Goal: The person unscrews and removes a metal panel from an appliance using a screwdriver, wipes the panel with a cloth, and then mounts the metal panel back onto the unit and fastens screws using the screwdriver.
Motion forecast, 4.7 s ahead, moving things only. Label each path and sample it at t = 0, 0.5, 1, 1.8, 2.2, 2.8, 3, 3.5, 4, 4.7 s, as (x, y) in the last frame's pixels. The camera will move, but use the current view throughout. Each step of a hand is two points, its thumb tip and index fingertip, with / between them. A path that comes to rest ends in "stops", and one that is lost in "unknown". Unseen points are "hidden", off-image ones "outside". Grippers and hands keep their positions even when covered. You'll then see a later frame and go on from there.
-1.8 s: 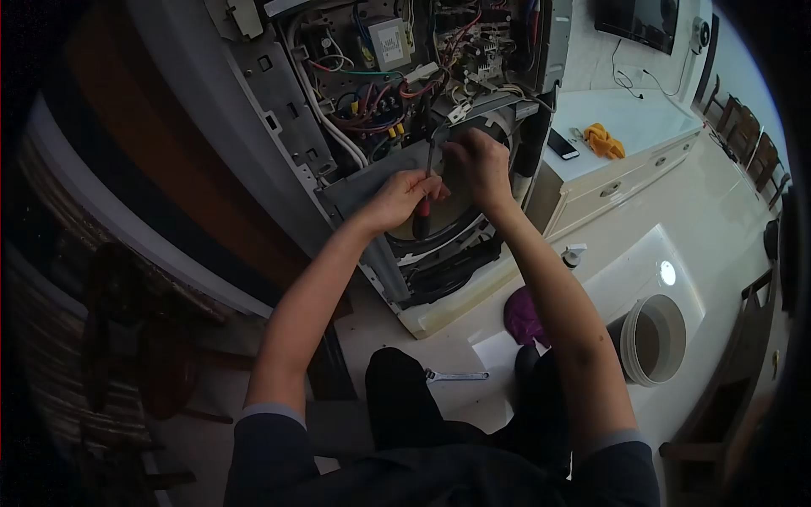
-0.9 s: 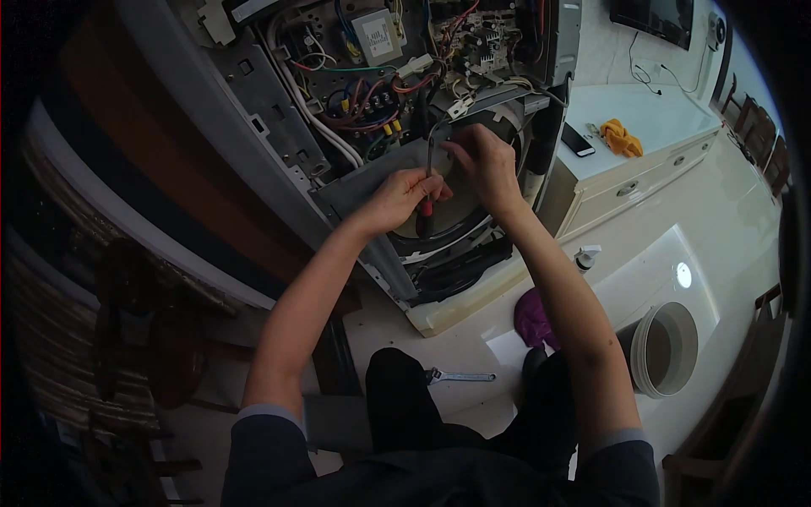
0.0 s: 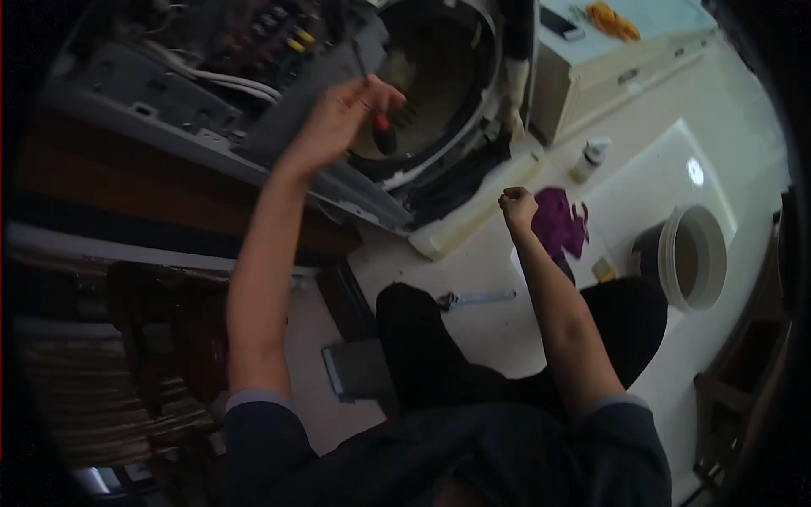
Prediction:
left hand: (381, 83)/(385, 113) (394, 93)/(385, 119) (389, 96)/(380, 118) (383, 88)/(370, 108) (383, 82)/(373, 106) (385, 91)/(373, 109) (382, 98)/(372, 113) (389, 104)/(376, 115) (387, 121)/(371, 132) (375, 121)/(365, 127)
right hand: (502, 196)/(506, 193) (513, 262)/(517, 259) (415, 231)/(413, 218) (422, 227)/(433, 205) (405, 233)/(414, 213) (397, 217)/(402, 216) (398, 217)/(402, 218) (398, 216)/(405, 220) (396, 219)/(406, 221) (402, 158)/(413, 138)

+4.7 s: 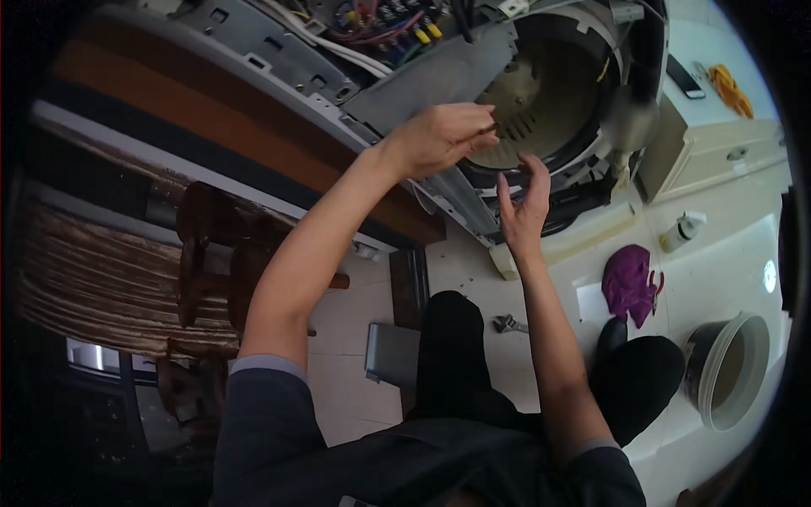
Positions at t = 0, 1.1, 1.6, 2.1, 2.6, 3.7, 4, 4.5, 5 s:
red and black screwdriver: hidden (568, 72) (547, 61) (561, 116) (612, 180) (584, 310) (590, 319) (583, 308) (534, 160)
left hand: (489, 132)/(478, 134) (470, 173)/(455, 159) (452, 166)/(444, 166) (461, 165)/(459, 162) (464, 144)/(484, 136) (482, 142)/(503, 137) (482, 143)/(503, 138) (478, 143)/(500, 136) (471, 150)/(488, 142)
right hand: (506, 173)/(522, 158) (523, 64)/(534, 46) (487, 65)/(510, 37) (516, 106)/(521, 104) (594, 181)/(600, 182) (579, 318)/(583, 317) (584, 323)/(588, 322) (574, 312)/(578, 313) (531, 143)/(533, 134)

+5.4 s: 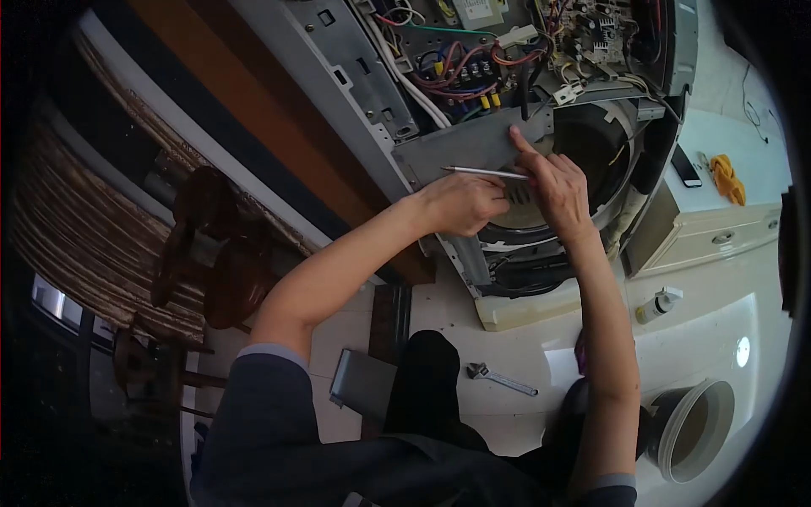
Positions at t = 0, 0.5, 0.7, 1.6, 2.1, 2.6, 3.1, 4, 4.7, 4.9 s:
red and black screwdriver: (526, 177) (534, 172) (592, 177) (578, 214) (537, 254) (531, 254) (532, 247) (562, 230) (588, 216) (580, 212)
small metal screw: hidden hidden (553, 142) (547, 148) (543, 151) (542, 148) (545, 137) (559, 130) (553, 123) (553, 119)
left hand: (485, 213)/(493, 211) (513, 204)/(508, 215) (539, 176)/(534, 191) (544, 146)/(547, 160) (539, 139)/(547, 161) (538, 139)/(547, 163) (541, 142)/(552, 159) (550, 156)/(569, 153) (550, 150)/(572, 146) (550, 146)/(571, 145)
right hand: (529, 175)/(515, 147) (540, 178)/(520, 137) (556, 164)/(566, 136) (561, 222)/(579, 211) (528, 270)/(546, 241) (521, 271)/(536, 242) (528, 256)/(537, 228) (561, 238)/(567, 216) (597, 216)/(603, 231) (592, 200)/(579, 229)

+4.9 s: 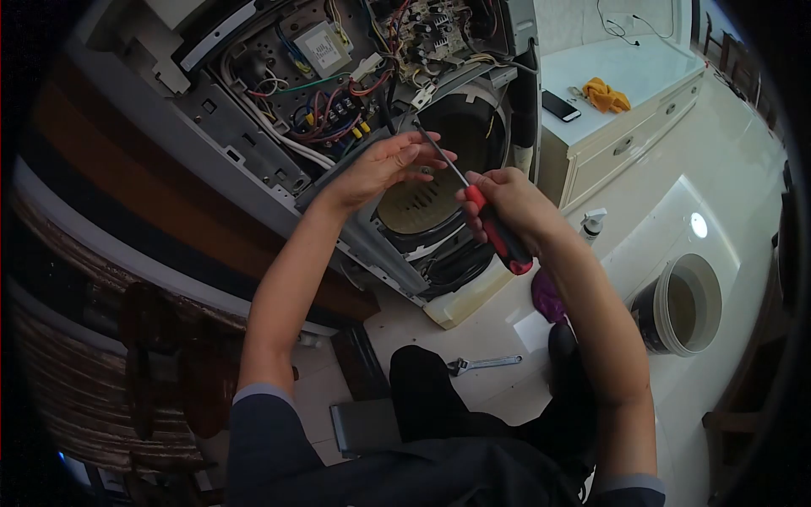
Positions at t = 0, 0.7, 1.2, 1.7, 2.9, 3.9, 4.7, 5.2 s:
red and black screwdriver: (468, 186) (476, 186) (479, 177) (475, 180) (476, 181) (475, 180) (481, 188) (528, 220)
left hand: (420, 146)/(440, 137) (432, 133)/(440, 142) (429, 128)/(438, 138) (431, 125)/(438, 134) (432, 124)/(439, 136) (425, 117)/(436, 129) (414, 123)/(436, 132) (388, 239)/(373, 195)
right hand: (473, 173)/(472, 200) (491, 226)/(504, 204) (498, 216)/(499, 178) (491, 216)/(499, 182) (483, 217)/(499, 203) (489, 209)/(506, 201) (491, 219)/(501, 212) (530, 248)/(538, 240)

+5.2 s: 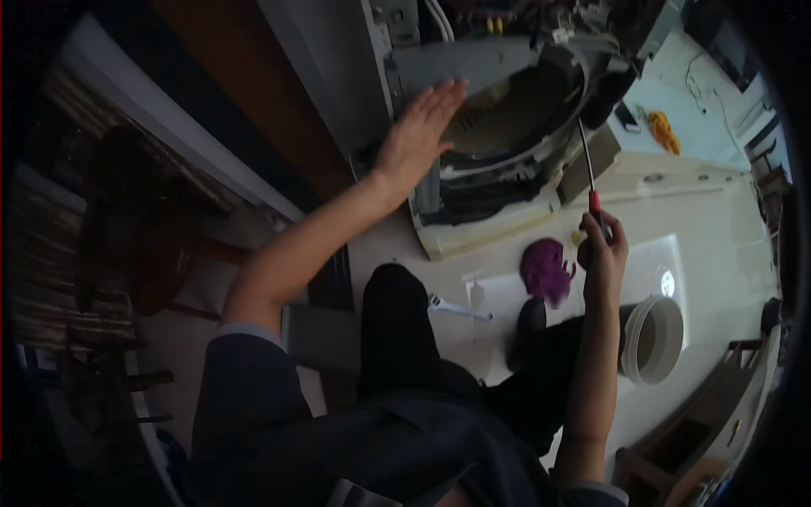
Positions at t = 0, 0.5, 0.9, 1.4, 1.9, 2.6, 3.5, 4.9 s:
red and black screwdriver: (593, 191) (542, 199) (510, 189) (504, 181) (501, 230) (481, 247) (445, 218) (459, 238)
left hand: (447, 143)/(460, 93) (389, 209)/(376, 193) (444, 156)/(392, 147) (443, 151)/(403, 152) (445, 189)/(410, 174) (443, 181)/(411, 177) (438, 201)/(403, 181) (438, 198)/(406, 182)
right hand: (587, 216)/(592, 213) (546, 220)/(547, 217) (500, 207)/(505, 210) (494, 192)/(493, 198) (494, 239)/(494, 244) (481, 255)/(484, 258) (433, 216)/(434, 216) (457, 244)/(456, 244)

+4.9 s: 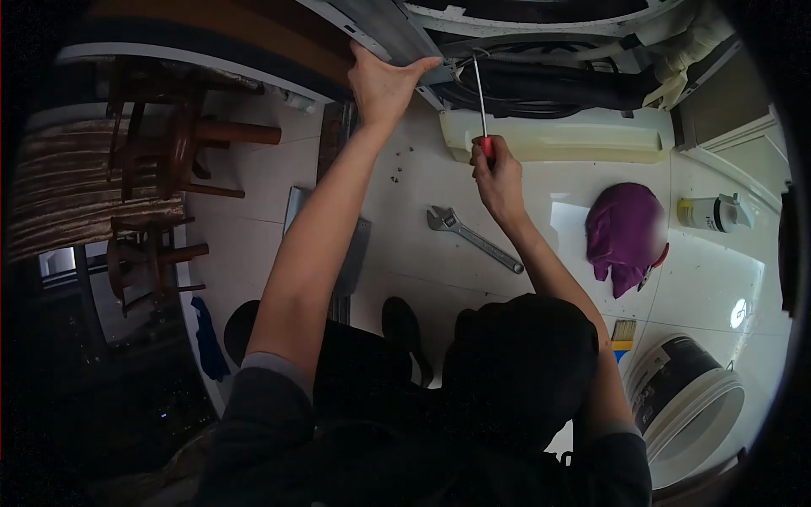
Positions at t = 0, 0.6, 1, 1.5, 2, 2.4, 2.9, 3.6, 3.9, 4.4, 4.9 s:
red and black screwdriver: (485, 136) (490, 115) (503, 142) (520, 208) (510, 217) (514, 221) (499, 198) (504, 192) (504, 188) (499, 185) (487, 166)
small metal screw: (394, 179) (394, 179) (394, 179) (394, 179) (394, 179) (394, 181) (435, 116) (462, 128) (457, 126) (460, 116) (457, 87)
left hand: (438, 60)/(378, 34) (446, 58)/(397, 59) (444, 58)/(399, 63) (444, 65)/(401, 76) (389, 172)/(386, 174) (393, 180)/(388, 178) (421, 113)/(424, 116) (455, 122)/(461, 121) (447, 117)/(458, 118) (449, 104)/(458, 103) (451, 77)/(464, 80)
right hand: (478, 145)/(481, 144) (480, 127)/(486, 125) (495, 156)/(498, 150) (521, 215)/(524, 208) (511, 225)/(512, 217) (515, 230)/(519, 222) (500, 210)/(502, 190) (506, 206)/(508, 185) (510, 204)/(510, 184) (501, 199)/(504, 178) (489, 176)/(477, 176)

